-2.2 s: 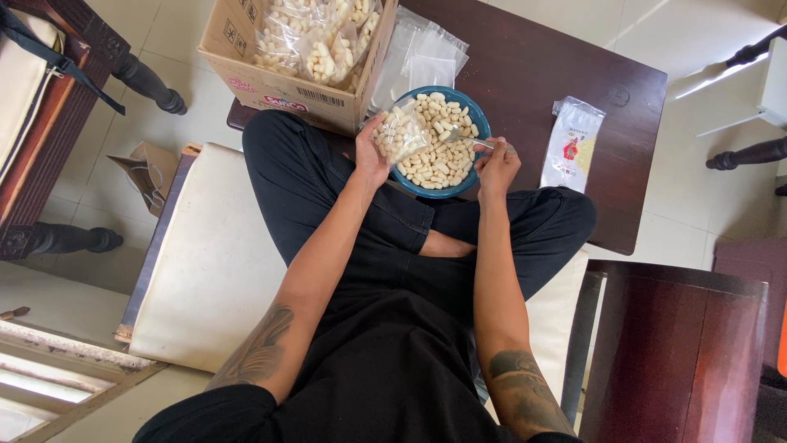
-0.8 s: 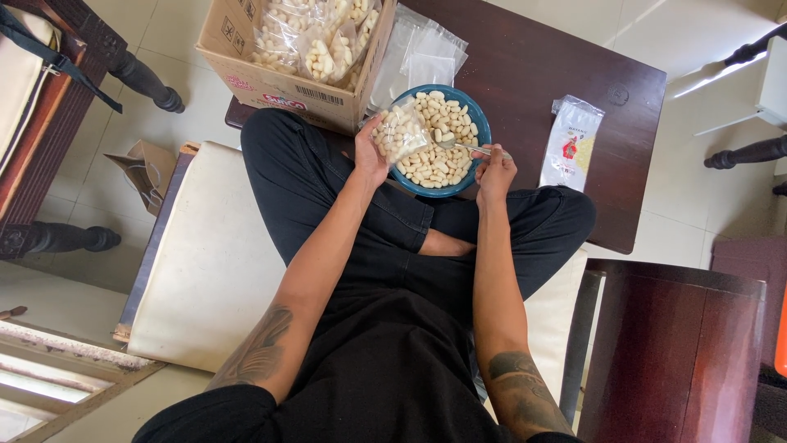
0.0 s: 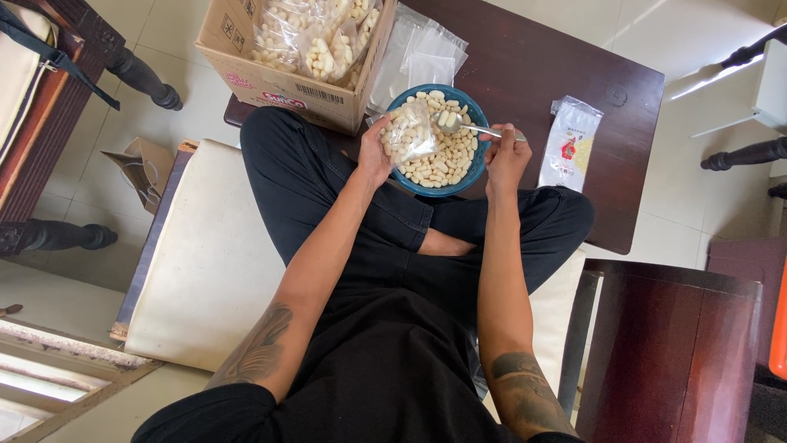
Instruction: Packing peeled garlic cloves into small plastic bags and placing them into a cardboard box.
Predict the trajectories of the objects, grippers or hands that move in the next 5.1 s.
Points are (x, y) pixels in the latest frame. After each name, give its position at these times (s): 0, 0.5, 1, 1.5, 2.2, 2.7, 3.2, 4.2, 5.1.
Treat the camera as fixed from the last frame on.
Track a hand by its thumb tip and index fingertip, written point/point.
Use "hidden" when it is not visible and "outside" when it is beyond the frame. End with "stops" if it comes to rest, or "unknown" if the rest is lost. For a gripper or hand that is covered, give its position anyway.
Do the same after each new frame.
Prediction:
metal spoon: (470, 127) (447, 117) (455, 145) (449, 147) (462, 122) (458, 111) (460, 106) (450, 150) (442, 157)
left hand: (392, 112)/(404, 114) (412, 127)/(411, 122) (395, 115)/(397, 114) (389, 113)/(397, 113) (404, 120)/(403, 119) (407, 122)/(414, 123) (401, 117)/(411, 119) (385, 112)/(394, 114) (387, 110)/(397, 114)
right hand: (510, 124)/(492, 128) (479, 109)/(464, 114) (483, 139)/(471, 145) (479, 143)/(464, 146) (499, 114)/(484, 120) (490, 100)/(474, 105) (498, 105)/(479, 104) (478, 147)/(465, 148) (473, 150)/(460, 154)

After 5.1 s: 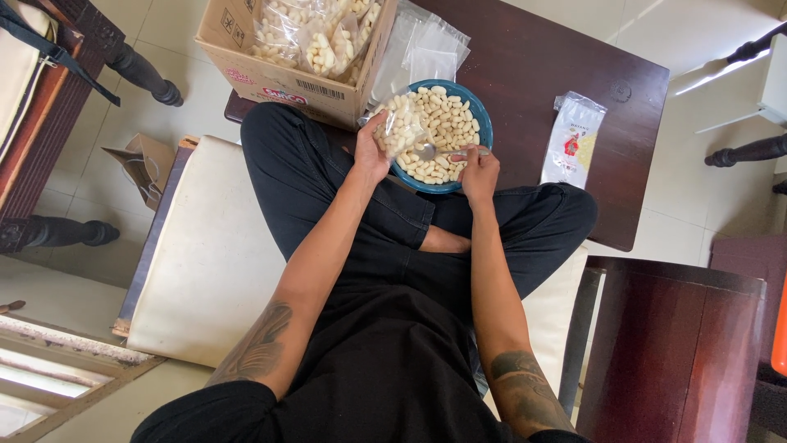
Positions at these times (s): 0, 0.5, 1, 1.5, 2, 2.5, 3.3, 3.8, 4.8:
clear plastic bag of garlic cloves: (401, 126) (400, 126) (410, 129) (407, 128) (405, 127) (402, 120) (428, 136) (437, 147) (435, 152)
metal spoon: (444, 153) (446, 153) (481, 118) (460, 119) (457, 114) (448, 160) hidden hidden hidden
left hand: (389, 105)/(398, 109) (389, 106)/(397, 108) (404, 114)/(403, 113) (396, 111)/(403, 111) (393, 109)/(402, 110) (393, 112)/(400, 109) (416, 153)/(415, 121) (426, 156)/(428, 138) (433, 160)/(429, 137)
right hand: (475, 145)/(462, 150) (476, 146)/(463, 148) (519, 112)/(503, 116) (497, 112)/(480, 115) (497, 115)/(480, 114) (474, 144)/(493, 139) (432, 151)/(443, 137) (435, 162)/(447, 147) (435, 160)/(443, 160)

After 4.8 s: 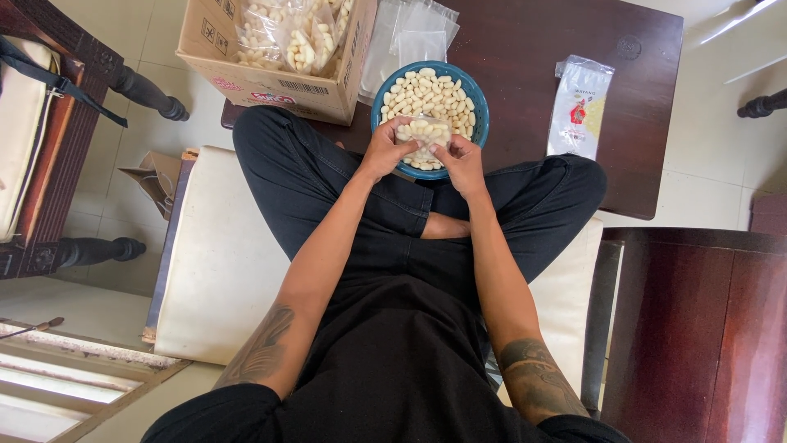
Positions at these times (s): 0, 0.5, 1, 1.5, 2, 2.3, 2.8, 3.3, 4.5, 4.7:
right hand: (424, 146)/(433, 145) (430, 142)/(438, 127) (431, 141)/(439, 129) (430, 137)/(438, 140) (431, 142)/(441, 148) (423, 144)/(433, 140) (429, 146)/(440, 128) (427, 149)/(440, 129) (432, 146)/(442, 138) (425, 148)/(437, 135)

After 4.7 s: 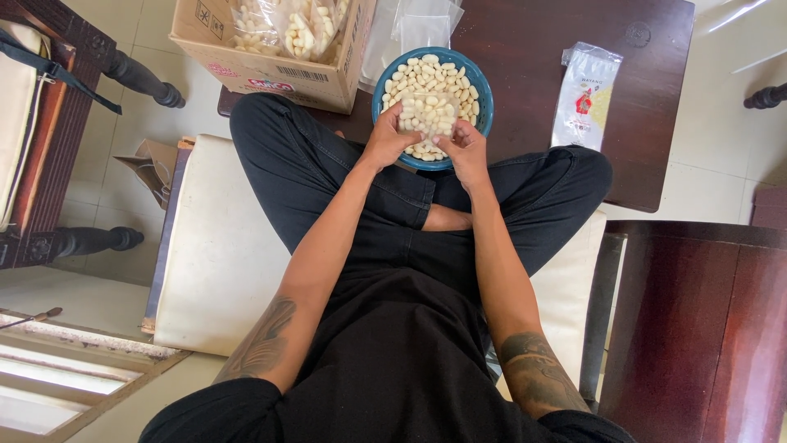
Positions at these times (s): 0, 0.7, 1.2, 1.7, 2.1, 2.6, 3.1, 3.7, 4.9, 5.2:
clear plastic bag of garlic cloves: (428, 119) (427, 129) (424, 129) (425, 135) (425, 141) (425, 141) (422, 147) (420, 134) (422, 122) (421, 120)
left hand: (427, 137)/(422, 105) (431, 136)/(425, 111) (431, 134)/(424, 114) (433, 135)/(428, 118) (435, 137)/(432, 125) (434, 134)/(429, 128) (434, 128)/(431, 126) (427, 115)/(419, 112) (425, 120)/(414, 102) (425, 119)/(414, 99)
right hand: (427, 137)/(439, 124) (432, 135)/(439, 130) (431, 132)/(440, 119) (432, 128)/(438, 125) (429, 129)/(436, 129) (432, 131)/(438, 133) (432, 130)/(435, 136) (426, 137)/(437, 117) (436, 129)/(442, 125) (442, 125)/(445, 120)

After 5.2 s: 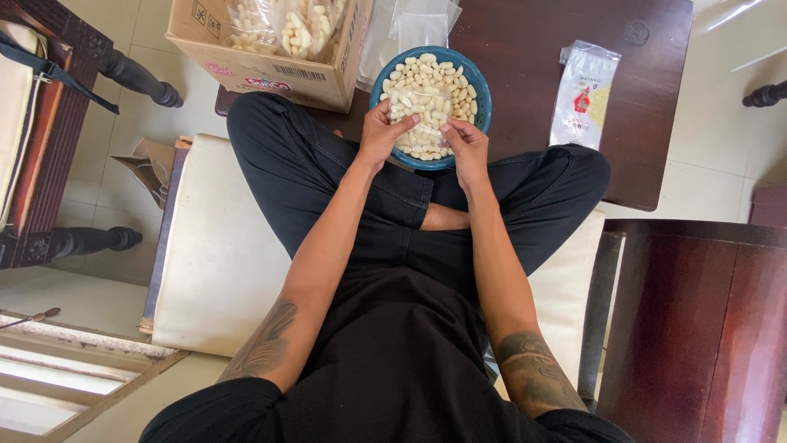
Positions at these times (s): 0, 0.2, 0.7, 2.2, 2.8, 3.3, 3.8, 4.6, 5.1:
clear plastic bag of garlic cloves: (419, 119) (421, 122) (427, 129) (431, 114) (380, 27) outside outside outside outside
left hand: (423, 119)/(413, 99) (426, 123)/(415, 102) (433, 129)/(426, 112) (424, 104)/(419, 98) outside outside outside (407, 31)/(410, 27) (405, 49)/(403, 36)
right hand: (440, 124)/(444, 119) (436, 127)/(443, 118) (438, 126)/(443, 119) (447, 104)/(449, 95) outside outside outside (428, 34)/(427, 11) (425, 44)/(428, 20)

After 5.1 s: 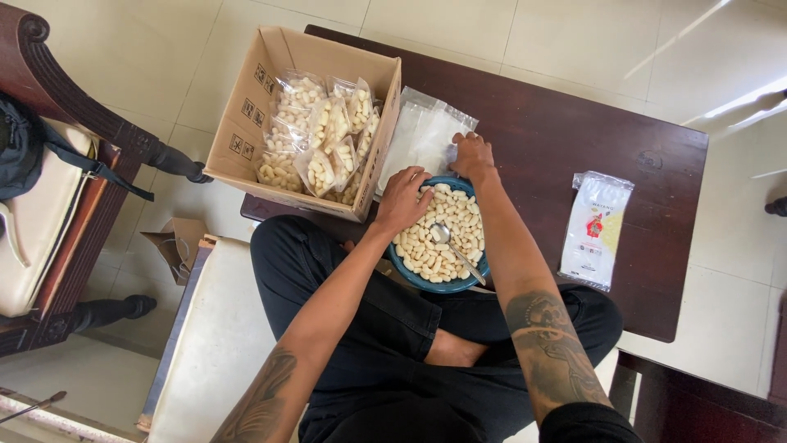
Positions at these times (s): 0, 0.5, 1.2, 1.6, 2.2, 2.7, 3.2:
empty clear plastic bag: (434, 139) (456, 154) (421, 246) (437, 249) (442, 245) (451, 251) (460, 266)
left hand: (432, 190)/(430, 177) (443, 174)/(439, 167) (440, 266)/(431, 268) (440, 274)/(429, 279) (439, 274)/(432, 283) (449, 284)/(443, 294) (425, 245)/(407, 227)
right hand: (450, 164)/(454, 143) (479, 172)/(482, 171) (445, 273)/(443, 266) (451, 273)/(451, 261) (459, 270)/(441, 262) (460, 277)/(446, 248) (519, 272)/(477, 246)

